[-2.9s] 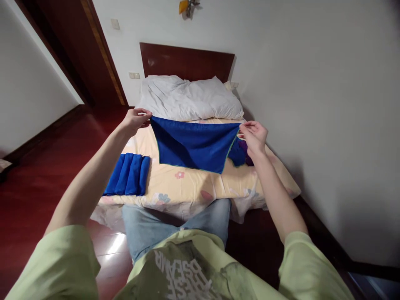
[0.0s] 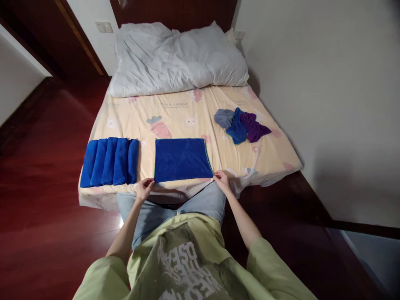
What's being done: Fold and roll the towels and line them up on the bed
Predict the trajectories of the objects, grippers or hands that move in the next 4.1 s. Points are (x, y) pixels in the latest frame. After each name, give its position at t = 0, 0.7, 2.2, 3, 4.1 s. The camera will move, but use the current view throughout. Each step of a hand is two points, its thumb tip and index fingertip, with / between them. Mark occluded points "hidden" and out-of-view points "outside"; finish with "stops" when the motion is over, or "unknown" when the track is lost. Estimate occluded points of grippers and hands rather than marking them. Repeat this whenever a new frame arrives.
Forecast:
left hand: (155, 181)/(154, 180) (152, 182)/(153, 180) (169, 167)/(163, 159) (168, 146)/(163, 140) (169, 169)/(167, 160)
right hand: (214, 175)/(216, 174) (214, 180)/(213, 179) (200, 161)/(206, 155) (195, 146)/(201, 140) (201, 168)/(203, 158)

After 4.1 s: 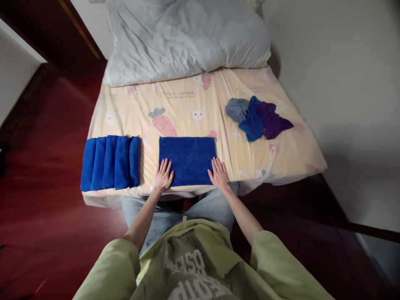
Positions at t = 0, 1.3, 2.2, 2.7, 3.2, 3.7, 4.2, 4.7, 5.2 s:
left hand: (173, 171)/(171, 160) (158, 186)/(163, 183) (158, 176)/(158, 176) (155, 174)/(157, 175) (156, 174)/(156, 174) (157, 173)/(157, 174) (157, 174)/(157, 175) (160, 181)/(162, 175) (159, 178)/(162, 172)
right hand: (209, 169)/(211, 158) (222, 182)/(217, 178) (222, 175)/(220, 175) (221, 172)/(219, 172) (221, 171)/(219, 172) (219, 170)/(219, 172) (219, 171)/(217, 171) (220, 177)/(215, 172) (219, 175)/(213, 169)

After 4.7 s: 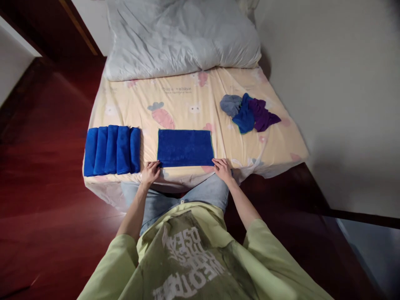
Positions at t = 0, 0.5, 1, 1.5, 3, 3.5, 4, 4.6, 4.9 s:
left hand: (159, 168)/(161, 163) (158, 166)/(161, 161) (154, 169)/(160, 166) (155, 168)/(159, 165) (157, 158)/(156, 159) (157, 159)/(158, 157) (159, 162)/(163, 157) (156, 168)/(160, 164) (156, 166)/(159, 163)
right hand: (215, 165)/(210, 160) (213, 163)/(209, 159) (219, 167)/(210, 162) (217, 166)/(213, 163) (214, 157)/(215, 157) (214, 159)/(209, 158) (214, 161)/(209, 154) (217, 164)/(209, 160) (217, 164)/(210, 160)

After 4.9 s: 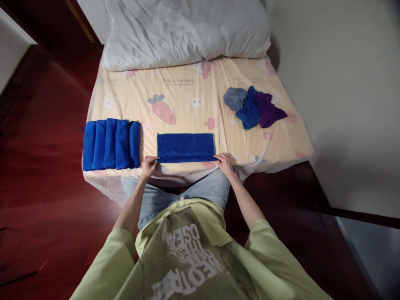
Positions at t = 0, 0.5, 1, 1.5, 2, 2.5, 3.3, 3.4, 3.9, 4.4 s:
left hand: (156, 162)/(159, 159) (157, 156)/(156, 159) (157, 153)/(156, 155) (155, 155)/(154, 156) (156, 157)/(155, 157) (160, 164)/(163, 154) (154, 156)/(154, 158) (153, 156)/(153, 158) (154, 155)/(154, 154) (153, 159)/(154, 158)
right hand: (219, 161)/(211, 156) (216, 154)/(215, 153) (214, 150)/(215, 154) (213, 152)/(214, 155) (213, 153)/(214, 154) (212, 159)/(205, 153) (212, 153)/(211, 151) (212, 152)/(211, 151) (210, 154)/(211, 154) (209, 156)/(213, 156)

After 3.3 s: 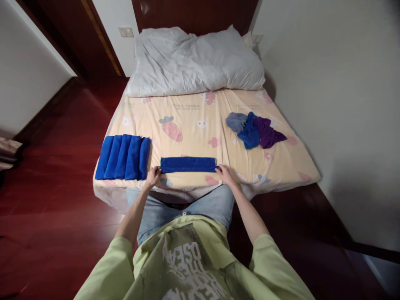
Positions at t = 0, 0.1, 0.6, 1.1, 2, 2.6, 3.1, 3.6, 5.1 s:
blue towel with green trim: (188, 164) (189, 165) (189, 167) (188, 167) (189, 166) (189, 163) (189, 163) (190, 162) (154, 158)
left hand: (160, 169)/(161, 171) (160, 168)/(160, 171) (161, 168)/(161, 167) (160, 171)/(161, 171) (163, 176)/(166, 168) (161, 163)/(161, 160) (162, 160)/(162, 156) (165, 166)/(167, 162) (155, 135)/(156, 137)
right hand: (216, 169)/(214, 167) (216, 168)/(214, 167) (214, 170)/(215, 170) (213, 172)/(217, 173) (216, 174)/(211, 170) (215, 165)/(214, 162) (214, 164)/(215, 161) (214, 168)/(211, 163) (149, 181)/(151, 184)

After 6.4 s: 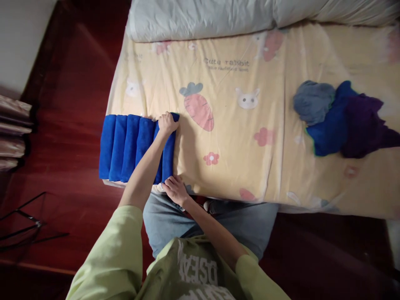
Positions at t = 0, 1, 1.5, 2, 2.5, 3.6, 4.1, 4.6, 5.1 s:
purple towel: (367, 127) (367, 127) (367, 127) (367, 127) (367, 127) (286, 198) (277, 196) (243, 214) (243, 217)
left hand: (177, 123)/(171, 116) (177, 113)/(171, 100) (219, 181)/(221, 178) (228, 173)/(224, 173) (228, 172)/(224, 172) (229, 175)/(226, 175) (200, 222)/(203, 222) (203, 236)/(206, 224) (201, 241)/(208, 235)
right hand: (163, 186)/(162, 187) (164, 188)/(159, 185) (230, 216)/(224, 222) (294, 200)/(287, 197) (340, 158)/(341, 150) (245, 215)/(240, 213) (279, 231)/(293, 223) (206, 237)/(200, 226) (202, 240)/(201, 238)

